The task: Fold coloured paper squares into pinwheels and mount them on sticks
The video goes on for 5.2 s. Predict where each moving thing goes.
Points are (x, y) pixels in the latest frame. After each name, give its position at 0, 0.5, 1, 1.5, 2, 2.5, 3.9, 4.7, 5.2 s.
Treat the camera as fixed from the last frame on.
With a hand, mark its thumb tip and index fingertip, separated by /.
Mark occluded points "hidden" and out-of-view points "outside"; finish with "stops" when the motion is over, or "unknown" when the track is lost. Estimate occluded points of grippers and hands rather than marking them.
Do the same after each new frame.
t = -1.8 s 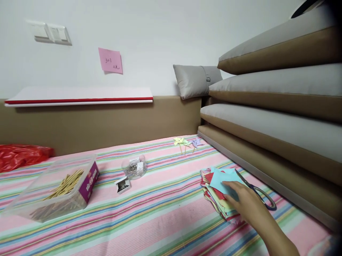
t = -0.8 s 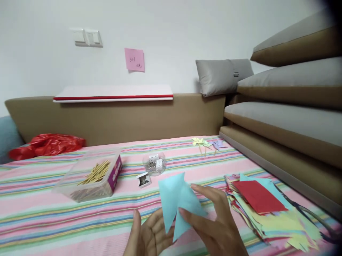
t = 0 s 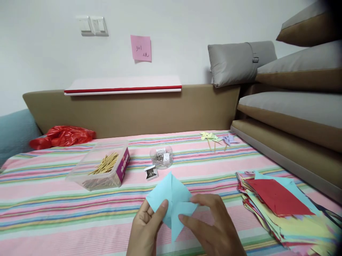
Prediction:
light blue paper square: (172, 202) (166, 202) (167, 202) (174, 202) (177, 202) (176, 200) (186, 200) (171, 200) (170, 205)
left hand: (169, 199)/(164, 186) (167, 200)/(166, 192) (172, 201)/(169, 199) (179, 207)/(176, 216) (185, 209)/(182, 208) (188, 211)/(184, 207) (186, 211)/(181, 215) (167, 198)/(167, 197) (171, 201)/(171, 208)
right hand: (192, 217)/(182, 217) (189, 222)/(178, 222) (182, 230)/(175, 234) (187, 209)/(186, 213) (187, 207)/(187, 213) (187, 208)/(187, 215) (187, 203)/(181, 204) (192, 209)/(194, 204) (183, 227)/(173, 231)

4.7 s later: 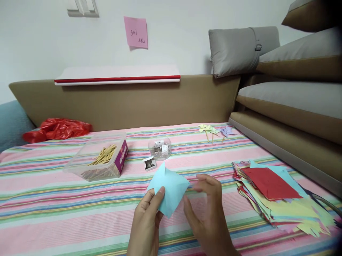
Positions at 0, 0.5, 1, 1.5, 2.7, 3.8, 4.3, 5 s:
light blue paper square: (168, 188) (168, 192) (174, 186) (176, 185) (176, 186) (182, 203) (183, 195) (178, 191)
left hand: (165, 187)/(165, 185) (169, 189)/(169, 196) (176, 194)/(171, 210) (178, 195)/(176, 208) (183, 196)/(180, 205) (177, 203)/(179, 211) (174, 197)/(174, 194) (177, 194)/(176, 198)
right hand: (189, 196)/(191, 191) (180, 213)/(171, 216) (183, 196)/(183, 200) (183, 198)/(185, 203) (183, 197)/(186, 204) (178, 205)/(179, 210) (180, 197)/(176, 198) (180, 194)/(175, 192)

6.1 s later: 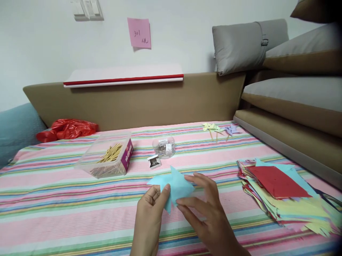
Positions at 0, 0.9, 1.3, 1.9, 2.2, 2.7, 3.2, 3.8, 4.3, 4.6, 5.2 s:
light blue paper square: (173, 186) (178, 187) (180, 187) (183, 192) (186, 200) (182, 207) (181, 195) (183, 189) (167, 187) (170, 188) (177, 187)
left hand: (172, 185)/(171, 195) (181, 190)/(180, 201) (184, 192)/(182, 199) (184, 193)/(181, 203) (185, 198)/(179, 204) (182, 203)/(176, 190) (176, 193)/(173, 182) (186, 193)/(182, 197) (168, 183)/(166, 185) (172, 188)/(167, 189) (182, 193)/(174, 199)
right hand: (185, 203)/(179, 205) (187, 194)/(189, 201) (189, 192)/(192, 202) (189, 192)/(196, 183) (187, 200)/(184, 203) (183, 207)/(184, 209) (184, 194)/(179, 198) (185, 190)/(181, 190) (187, 207)/(174, 204) (181, 208)/(175, 210) (185, 193)/(187, 198)

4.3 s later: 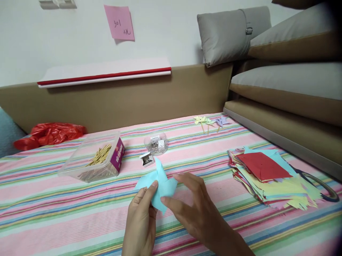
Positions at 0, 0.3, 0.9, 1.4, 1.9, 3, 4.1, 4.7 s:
light blue paper square: (159, 185) (161, 186) (169, 183) (172, 184) (142, 178) (102, 183) (98, 184) (98, 183)
left hand: (159, 181)/(157, 183) (164, 185)/(159, 187) (173, 189)/(166, 196) (174, 188)/(168, 197) (145, 181)/(141, 184) (96, 184)/(105, 184) (91, 185)/(104, 184) (92, 185)/(102, 184)
right hand: (180, 201)/(166, 201) (173, 204)/(167, 207) (177, 188)/(179, 193) (179, 187)/(181, 193) (192, 175)/(189, 182) (153, 144)/(154, 140) (148, 167)/(151, 162) (143, 163)/(146, 159)

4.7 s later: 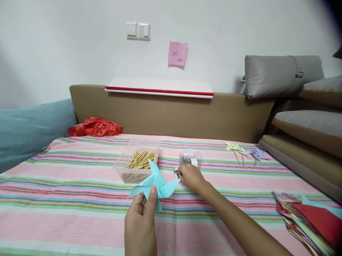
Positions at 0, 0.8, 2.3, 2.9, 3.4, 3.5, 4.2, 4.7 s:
light blue paper square: (155, 185) (179, 188) (189, 191) (188, 191) (186, 190) (186, 190) (186, 190) (196, 194)
small metal thumbtack: hidden (215, 223) (210, 211) (209, 209) (209, 210) (209, 210) (209, 206) (226, 206)
left hand: (154, 186)/(154, 187) (182, 191)/(176, 197) (194, 195)/(188, 203) (194, 193)/(185, 204) (191, 193)/(185, 202) (191, 193)/(185, 203) (190, 193)/(184, 202) (203, 198)/(194, 206)
right hand: (178, 175)/(180, 172) (227, 231)/(223, 237) (215, 215)/(213, 221) (215, 210)/(212, 217) (216, 217)/(209, 215) (217, 222)/(205, 214) (214, 221)/(203, 211) (232, 212)/(223, 209)

